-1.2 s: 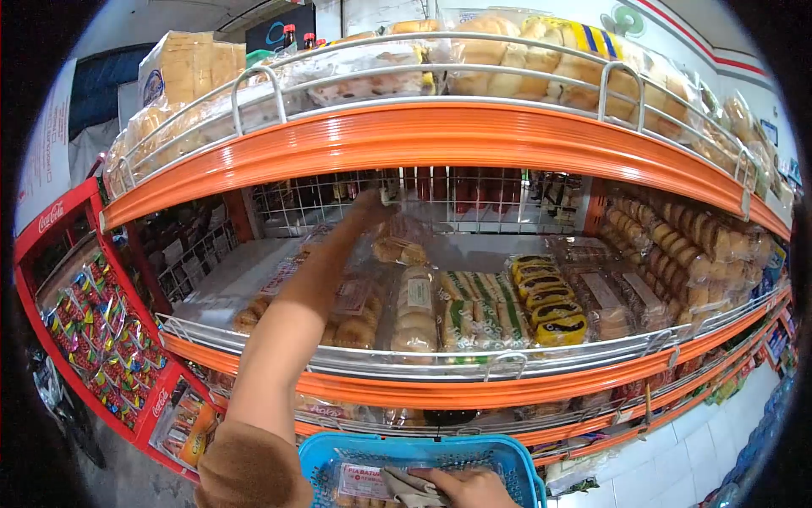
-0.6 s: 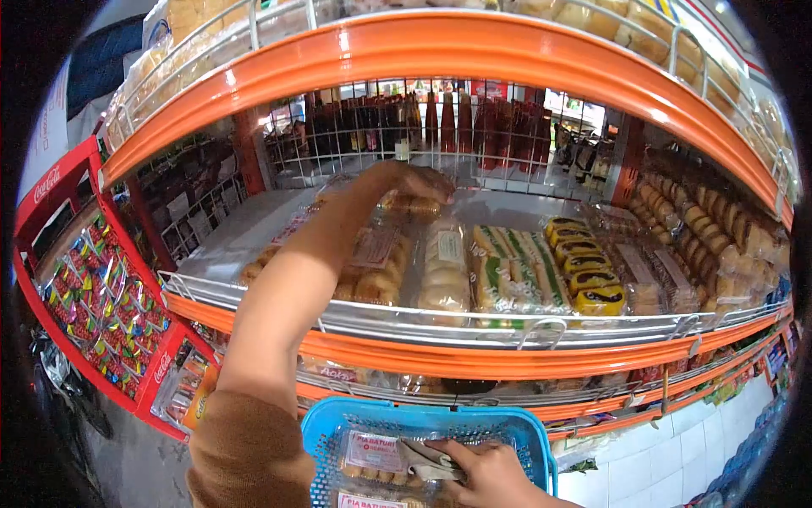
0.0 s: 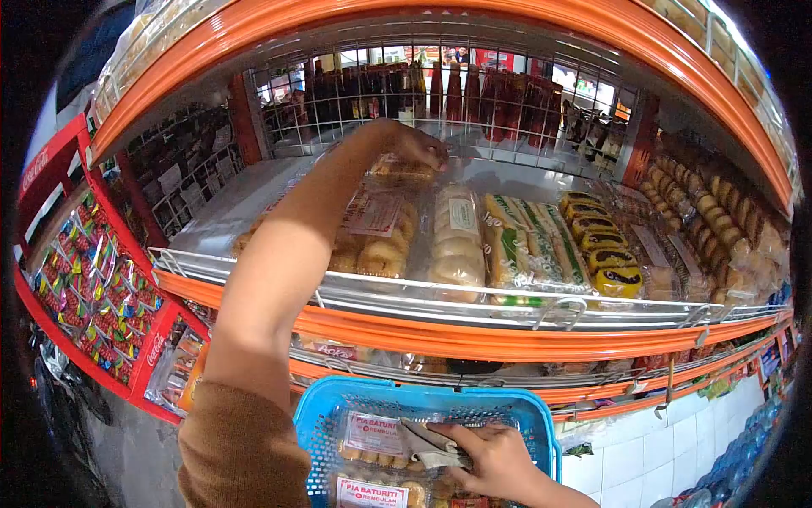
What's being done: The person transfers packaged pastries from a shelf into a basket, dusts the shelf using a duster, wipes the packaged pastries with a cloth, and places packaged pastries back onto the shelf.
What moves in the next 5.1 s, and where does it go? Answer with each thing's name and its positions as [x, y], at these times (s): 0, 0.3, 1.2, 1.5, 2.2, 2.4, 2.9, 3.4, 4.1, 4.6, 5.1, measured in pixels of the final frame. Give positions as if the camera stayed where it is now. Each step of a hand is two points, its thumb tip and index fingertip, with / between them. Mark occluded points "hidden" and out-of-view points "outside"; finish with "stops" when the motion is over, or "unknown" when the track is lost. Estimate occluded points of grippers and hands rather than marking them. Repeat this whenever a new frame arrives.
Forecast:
blue plastic basket: [426, 462] [428, 463] [426, 479] [414, 494] [408, 479] [404, 483] [406, 481] [407, 489] [411, 492] [407, 488] [401, 486]
folded gray-beige cloth: [434, 447] [437, 446] [436, 425] [429, 424] [425, 422] [414, 427] [417, 428] [412, 444] [415, 446] [421, 442] [422, 442]
left hand: [443, 176]/[444, 163] [443, 174]/[442, 161] [409, 140]/[396, 119] [314, 311]/[298, 300] [387, 439]/[376, 407] [378, 449]/[365, 408] outside unknown
right hand: [448, 467]/[434, 425] [450, 466]/[435, 422] [446, 447]/[442, 407] [439, 441]/[435, 406] [430, 439]/[428, 411] [423, 442]/[421, 415] [433, 441]/[420, 415] [432, 456]/[412, 429] [436, 460]/[415, 433] [434, 456]/[420, 428] [433, 456]/[420, 427]

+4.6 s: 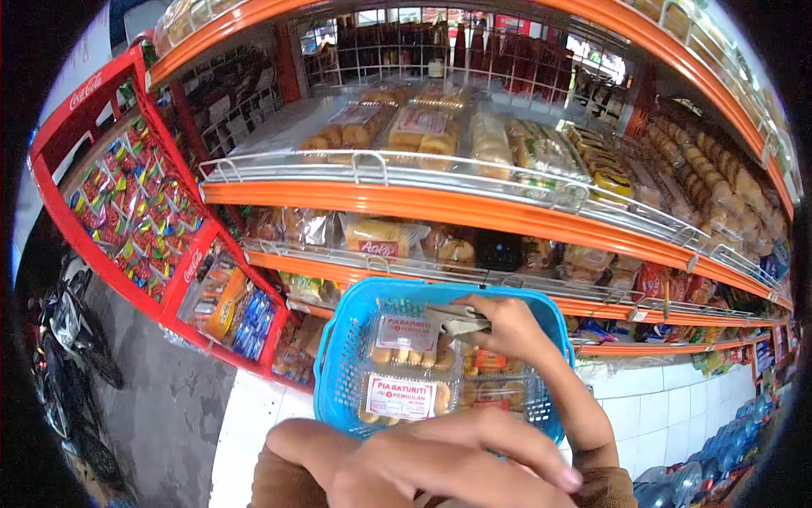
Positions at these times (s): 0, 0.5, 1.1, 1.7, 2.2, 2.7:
folded gray-beige cloth: [458, 319] [460, 318] [460, 317] [464, 311] [465, 310] [472, 305]
right hand: [469, 334]/[458, 303] [469, 334]/[459, 302] [469, 332]/[461, 300] [473, 328]/[466, 295] [473, 327]/[468, 295] [478, 321]/[475, 289]

